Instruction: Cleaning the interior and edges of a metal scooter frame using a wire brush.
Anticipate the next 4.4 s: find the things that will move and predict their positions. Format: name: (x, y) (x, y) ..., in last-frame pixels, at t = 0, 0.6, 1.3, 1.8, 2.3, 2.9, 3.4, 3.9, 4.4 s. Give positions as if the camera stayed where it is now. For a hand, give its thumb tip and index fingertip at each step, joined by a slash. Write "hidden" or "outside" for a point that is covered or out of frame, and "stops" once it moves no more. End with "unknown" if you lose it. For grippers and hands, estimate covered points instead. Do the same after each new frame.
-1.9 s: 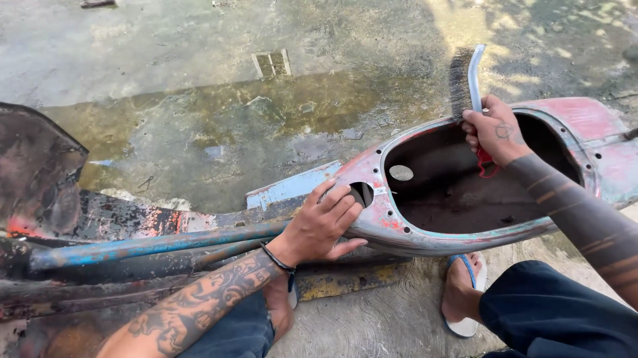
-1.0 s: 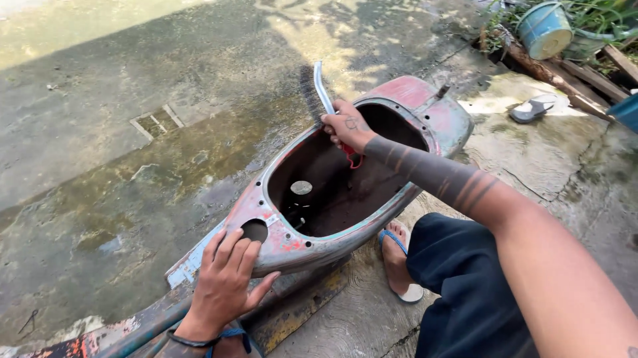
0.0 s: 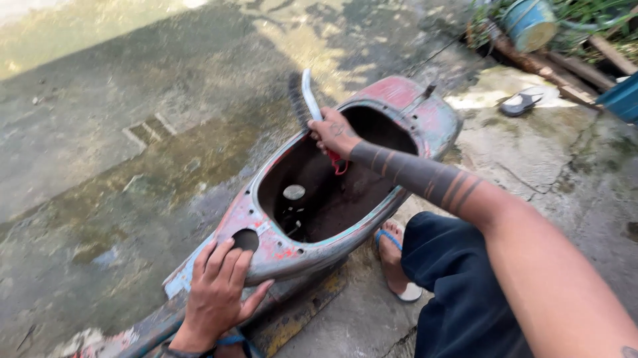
wire brush with red handle: (317, 115) (314, 114) (302, 116) (292, 139) (295, 142) (319, 137) (459, 184) (446, 193) (426, 174)
left hand: (272, 283)/(250, 255) (273, 283)/(251, 255) (272, 284)/(251, 258) (273, 284)/(250, 257) (271, 284)/(248, 257) (266, 285)/(252, 250) (264, 283)/(245, 251) (282, 275)/(246, 250) (277, 274)/(247, 246)
right hand: (310, 123)/(313, 122) (308, 125)/(313, 128) (304, 130)/(310, 123) (303, 153)/(306, 143) (299, 156)/(304, 143) (322, 148)/(325, 143) (463, 195)/(458, 191) (450, 198)/(443, 200) (441, 180)/(430, 177)

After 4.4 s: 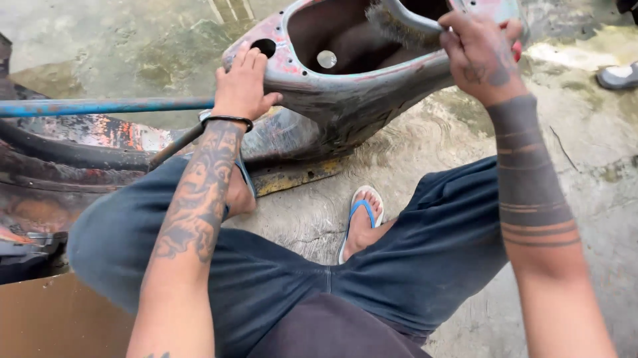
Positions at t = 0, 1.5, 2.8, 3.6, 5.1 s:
wire brush with red handle: (437, 27) (571, 21) outside (487, 38) (400, 82)
left hand: (280, 95)/(264, 59) (264, 90)/(254, 48) (260, 92)/(256, 62) stops
right hand: (448, 35)/(440, 34) (581, 21)/(563, 38) outside (490, 38)/(494, 44) (403, 87)/(400, 92)

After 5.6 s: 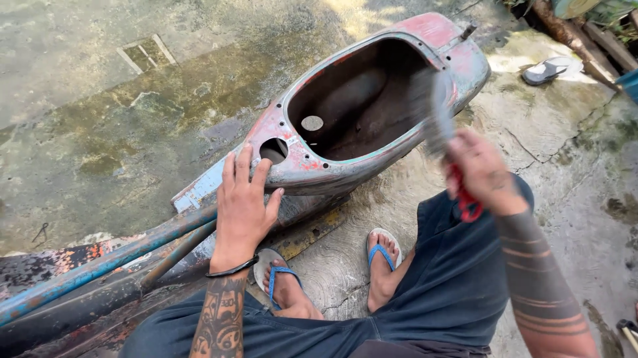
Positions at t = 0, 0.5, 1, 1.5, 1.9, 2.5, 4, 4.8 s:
wire brush with red handle: (447, 139) (470, 98) (465, 91) (441, 114) (411, 129) (327, 60) (372, 64) (426, 46)
left hand: (279, 190)/(268, 165) (280, 191)/(269, 164) (280, 191)/(270, 164) (282, 190)/(272, 163) (282, 189)/(270, 163) (271, 205)/(264, 168) (281, 191)/(270, 162) (274, 195)/(265, 165)
right hand: (453, 141)/(438, 146) (474, 98)/(470, 96) (454, 105)/(462, 97) (432, 120)/(437, 110) (405, 137)/(411, 129) (325, 64)/(337, 67) (379, 80)/(367, 54) (442, 53)/(427, 45)

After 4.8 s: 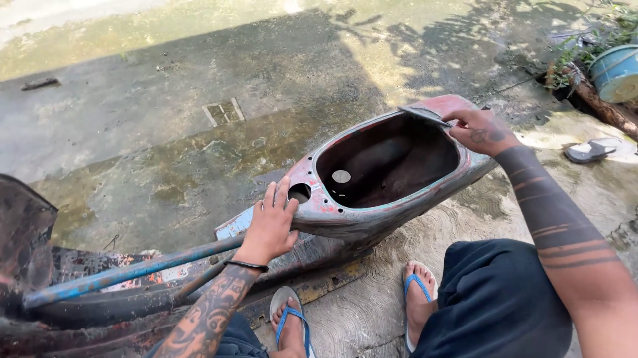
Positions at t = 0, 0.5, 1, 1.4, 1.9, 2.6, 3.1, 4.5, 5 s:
wire brush with red handle: (441, 122) (448, 120) (435, 115) (410, 125) (433, 114) (403, 134) (389, 133) (414, 120) (346, 152)
right hand: (454, 129)/(442, 122) (458, 127)/(453, 116) (446, 122)/(445, 117) (420, 130)/(418, 125) (450, 118)/(446, 126) (390, 144)/(400, 141) (380, 144)/(388, 142) (408, 132)/(419, 127) (354, 167)/(355, 156)

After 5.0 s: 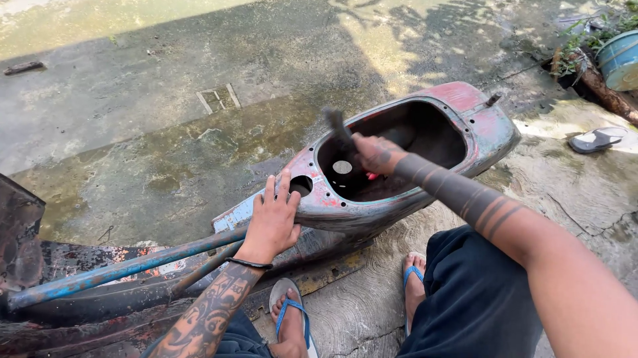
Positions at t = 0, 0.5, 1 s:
wire brush with red handle: (349, 141) (355, 144) (414, 113)
right hand: (357, 157)/(358, 146) (357, 156)/(364, 148) (413, 131)/(420, 118)

